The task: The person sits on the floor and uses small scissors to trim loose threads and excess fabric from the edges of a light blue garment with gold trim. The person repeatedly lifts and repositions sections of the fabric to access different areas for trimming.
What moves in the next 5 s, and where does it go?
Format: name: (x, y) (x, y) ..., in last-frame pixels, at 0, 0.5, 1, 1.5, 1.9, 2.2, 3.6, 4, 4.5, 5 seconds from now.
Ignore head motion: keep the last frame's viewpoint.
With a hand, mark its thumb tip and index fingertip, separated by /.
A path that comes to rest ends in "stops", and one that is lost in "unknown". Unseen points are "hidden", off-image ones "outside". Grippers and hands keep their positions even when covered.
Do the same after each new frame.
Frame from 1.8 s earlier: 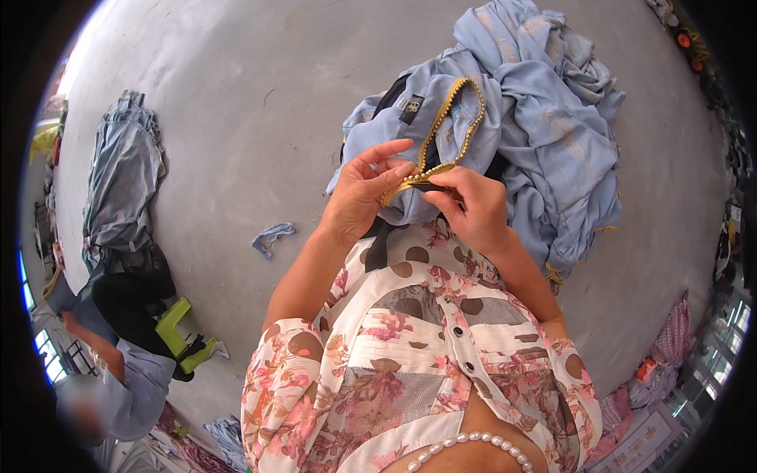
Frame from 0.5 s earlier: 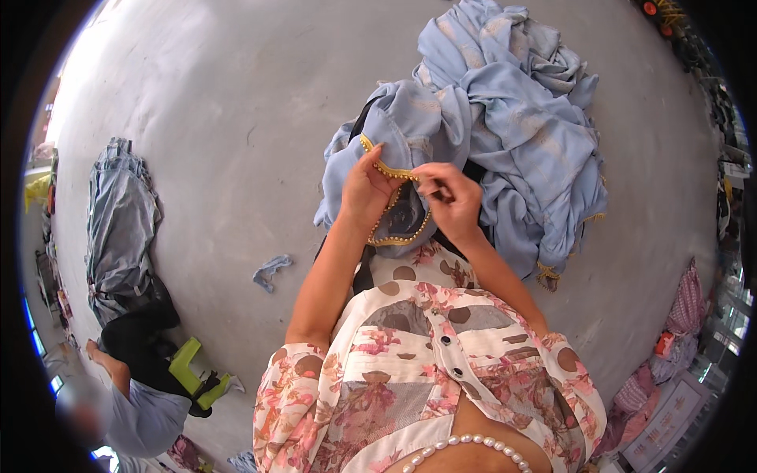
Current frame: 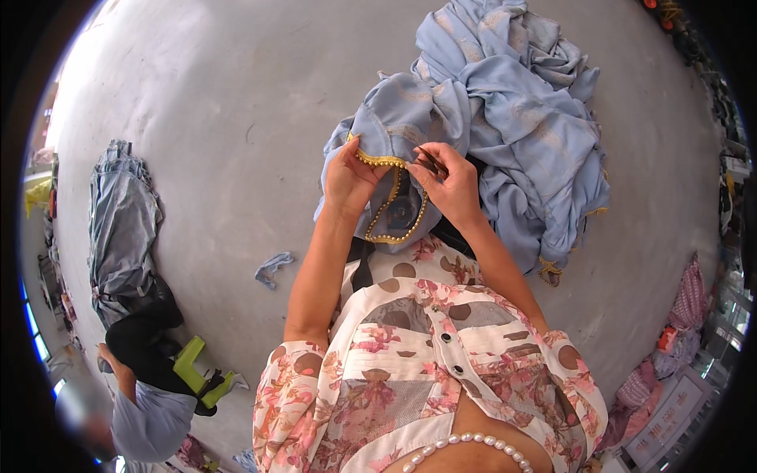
light blue garment with gold trim: (402, 130) (399, 125) (393, 125) (473, 146) (475, 132) (470, 144) (453, 164) (448, 165) (453, 170) (449, 164)
small black thread scissors: (432, 163) (414, 155) (424, 144) (614, 231) (521, 64) (481, 70) (492, 124) (488, 120) (477, 99) (545, 107)
left hand: (352, 138)/(370, 129) (355, 138)/(371, 128) (357, 134)/(375, 125) (333, 170)/(332, 160) (399, 189)/(396, 180) (454, 237)/(454, 235) (428, 129)/(435, 115) (406, 136)/(410, 110) (420, 127)/(430, 131) (389, 151)/(391, 133)
right hand: (413, 165)/(424, 154) (404, 162)/(419, 151) (416, 144)/(422, 135) (610, 213)/(608, 213) (506, 65)/(520, 54) (473, 75)/(483, 69) (459, 129)/(460, 119) (463, 124)/(458, 119) (450, 95)/(454, 87) (521, 101)/(523, 103)

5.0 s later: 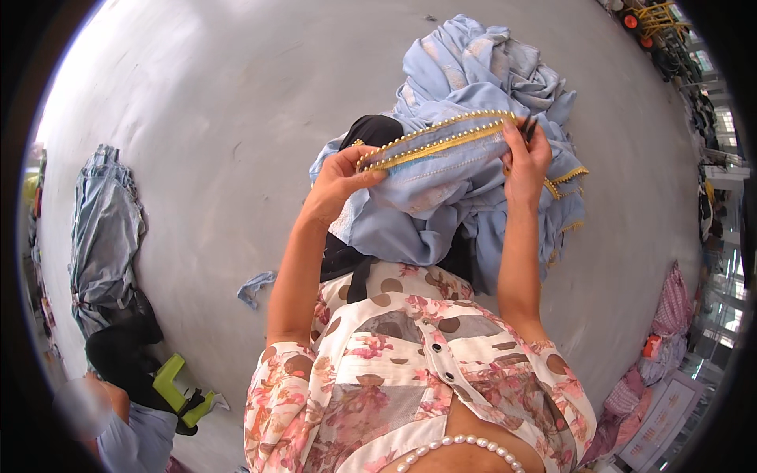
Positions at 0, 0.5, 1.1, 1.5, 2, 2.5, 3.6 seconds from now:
light blue garment with gold trim: (438, 183) (433, 186) (433, 202) (432, 206) (435, 204) (440, 200) (441, 205)
small black thread scissors: (528, 129) (462, 159) (430, 161) (431, 167) (440, 159) (476, 154) (455, 178)
left hand: (381, 170)/(383, 153) (402, 155)/(405, 144) (415, 176)/(420, 168) (416, 184)/(421, 176) (428, 180)/(427, 167) (426, 180)/(424, 174) (424, 187)/(424, 178)
right hand: (505, 124)/(507, 126) (445, 164)/(462, 140) (424, 168)/(438, 157) (426, 168)/(437, 159) (422, 163)/(432, 154) (446, 152)/(453, 153) (441, 184)/(451, 174)

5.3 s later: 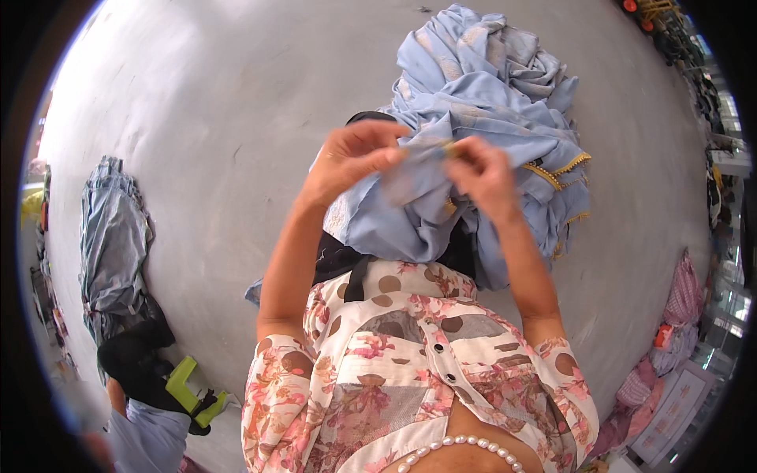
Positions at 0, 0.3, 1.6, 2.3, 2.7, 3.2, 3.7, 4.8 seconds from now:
light blue garment with gold trim: (438, 189) (439, 170) (447, 166) (444, 175) (446, 177) (447, 180) (448, 182) (456, 162)
small black thread scissors: hidden (620, 169) (375, 140) (386, 164) (385, 176) (384, 184) hidden (375, 166)
left hand: (390, 153)/(395, 139) (289, 179)/(288, 177) (368, 170)/(367, 163) (362, 183)/(370, 175) (370, 190)/(379, 181) (374, 195)/(383, 189) (374, 196)/(382, 188) (332, 156)/(344, 147)
right hand: (465, 156)/(465, 145) (616, 165)/(611, 171) (354, 148)/(364, 148) (394, 169)/(403, 167) (387, 179)/(399, 177) (390, 184)/(399, 184) (394, 176)/(402, 176) (369, 197)/(373, 177)

